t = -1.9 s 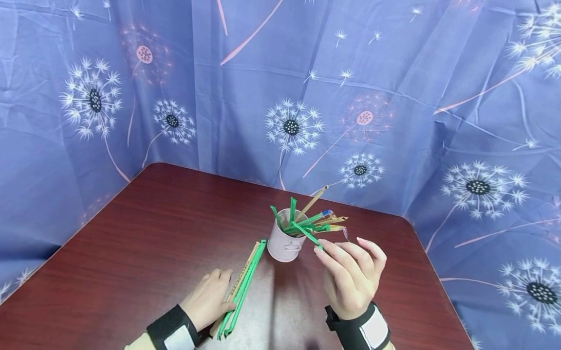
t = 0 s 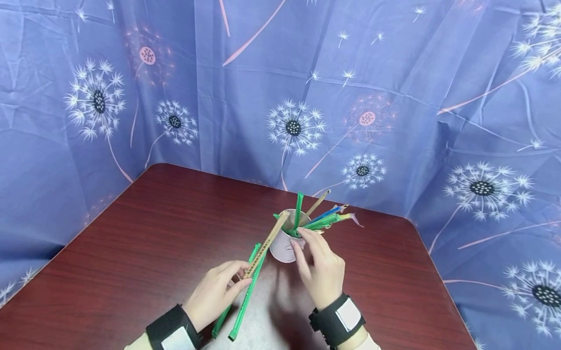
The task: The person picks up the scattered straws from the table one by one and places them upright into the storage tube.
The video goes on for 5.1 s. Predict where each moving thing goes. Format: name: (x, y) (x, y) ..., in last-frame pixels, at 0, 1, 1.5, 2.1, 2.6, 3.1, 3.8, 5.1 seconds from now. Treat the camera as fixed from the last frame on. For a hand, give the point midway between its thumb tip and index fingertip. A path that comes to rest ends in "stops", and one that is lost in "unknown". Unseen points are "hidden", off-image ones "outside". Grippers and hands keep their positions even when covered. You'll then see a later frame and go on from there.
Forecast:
brown paper-wrapped straw: (262, 251) (269, 265) (285, 250) (308, 230) (311, 232) (299, 235) hidden hidden
green wrapped straw: (237, 289) (237, 289) (237, 289) (235, 287) (234, 286) (239, 278) (262, 265) (283, 250)
left hand: (255, 275) (259, 279) (252, 272) (236, 293) (232, 299) (233, 296) (246, 291) (254, 272)

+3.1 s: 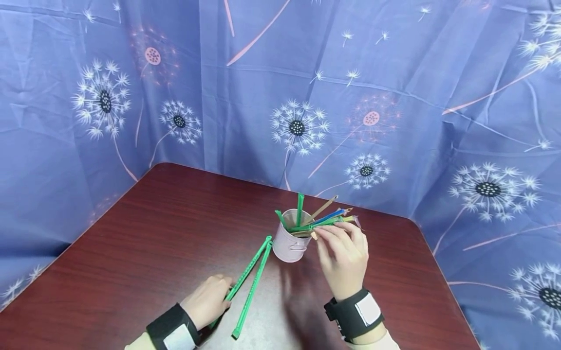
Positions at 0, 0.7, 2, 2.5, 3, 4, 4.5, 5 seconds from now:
green wrapped straw: (243, 277) (265, 264) (287, 250) (312, 233) (319, 231) (305, 233) hidden hidden
green wrapped straw: (253, 288) (253, 288) (253, 288) (253, 288) (251, 284) (253, 281) (254, 272) (254, 249)
left hand: (236, 295) (249, 290) (257, 271) (255, 306) (244, 308) (244, 302) (247, 296) (252, 277)
right hand: (320, 230) (309, 235) (315, 242) (339, 235) (345, 235) (311, 235) stops

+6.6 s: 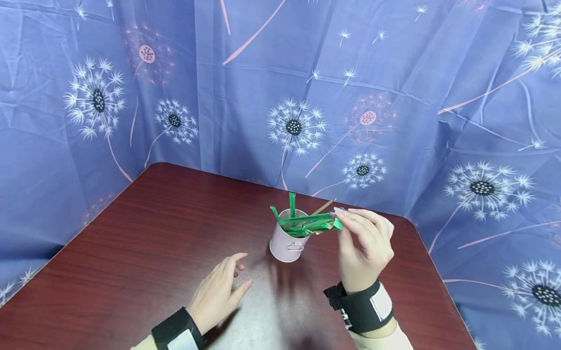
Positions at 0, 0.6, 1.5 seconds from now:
left hand: (251, 269) (266, 252) unknown

